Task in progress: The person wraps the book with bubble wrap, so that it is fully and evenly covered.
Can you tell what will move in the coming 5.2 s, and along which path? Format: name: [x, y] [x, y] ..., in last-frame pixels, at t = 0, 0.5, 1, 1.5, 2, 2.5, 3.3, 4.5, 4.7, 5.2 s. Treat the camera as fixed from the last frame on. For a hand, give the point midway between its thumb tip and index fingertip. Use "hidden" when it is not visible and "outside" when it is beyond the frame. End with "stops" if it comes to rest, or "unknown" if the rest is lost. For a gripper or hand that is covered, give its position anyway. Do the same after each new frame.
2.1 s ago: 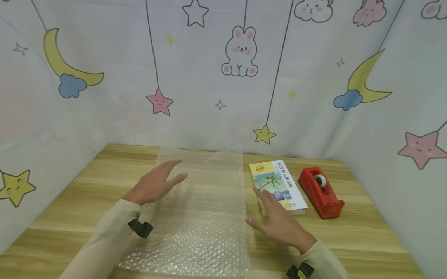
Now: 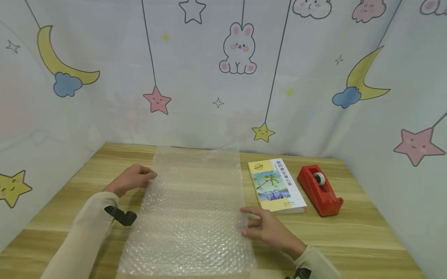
left hand: [154, 174] [150, 183] [147, 185] [145, 185] [145, 191] [143, 193] [169, 175] [235, 171] [239, 170] [253, 174]
right hand: [236, 218] [239, 212] [244, 221] [246, 218] [251, 210] [250, 201] [256, 193] [282, 188] [283, 189] [284, 192]

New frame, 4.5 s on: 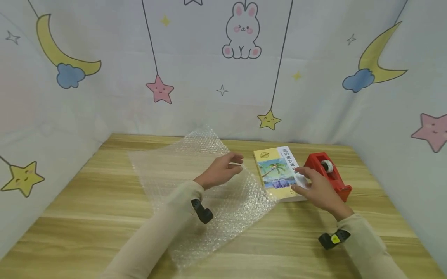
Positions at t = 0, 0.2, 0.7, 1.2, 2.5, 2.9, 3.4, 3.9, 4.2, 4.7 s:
yellow and white paperback book: [281, 174] [281, 174] [281, 174] [281, 173] [283, 171] [286, 169] [286, 165] [284, 159] [279, 157] [267, 160]
left hand: [239, 162] [244, 160] [259, 164] [267, 164] [277, 165] [274, 171] [273, 164] [268, 159] [263, 159] [249, 161]
right hand: [288, 177] [289, 179] [290, 181] [290, 182] [292, 184] [291, 184] [290, 178] [290, 170] [286, 168] [276, 169]

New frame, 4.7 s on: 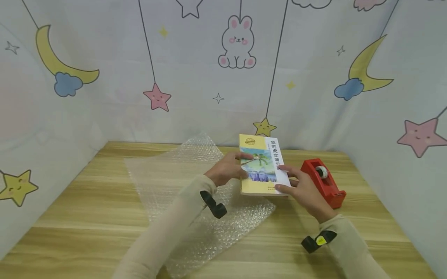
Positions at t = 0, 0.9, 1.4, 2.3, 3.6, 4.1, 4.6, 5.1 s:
yellow and white paperback book: [263, 165] [239, 173] [230, 174] [210, 177] [194, 181] stops
left hand: [246, 167] [222, 175] [214, 177] [196, 180] [181, 183] [180, 184] stops
right hand: [272, 174] [249, 183] [241, 185] [221, 189] [204, 193] stops

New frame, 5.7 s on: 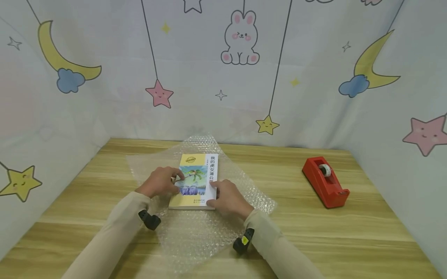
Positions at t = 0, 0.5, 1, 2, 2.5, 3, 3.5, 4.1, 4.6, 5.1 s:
clear bubble wrap sheet: [197, 194] [197, 194] [197, 194] [197, 194] [197, 193] [197, 192] [197, 188] [197, 183] stops
right hand: [205, 192] [208, 194] [196, 217] [190, 245] [192, 245] [201, 232] [204, 217] [201, 193] [204, 180] [209, 179]

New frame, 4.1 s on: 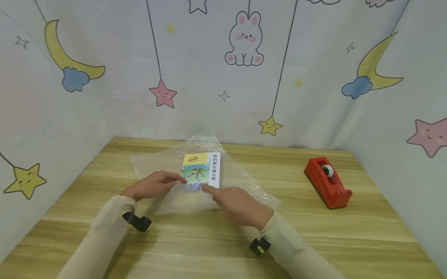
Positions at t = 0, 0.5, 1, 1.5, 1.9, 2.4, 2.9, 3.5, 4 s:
left hand: [180, 182] [175, 181] [180, 181] [183, 179] [185, 183] [185, 187] [186, 187] [184, 164] [181, 148]
right hand: [205, 192] [207, 179] [212, 179] [217, 179] [218, 181] [209, 186] [206, 193] stops

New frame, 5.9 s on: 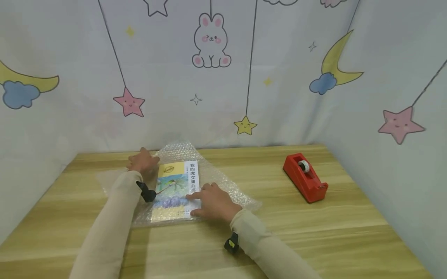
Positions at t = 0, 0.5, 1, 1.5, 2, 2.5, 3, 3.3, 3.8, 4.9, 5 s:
left hand: [149, 155] [160, 155] [169, 156] [168, 165] [169, 174] [169, 179] [168, 180] [156, 168] [112, 166] [116, 176] [116, 176]

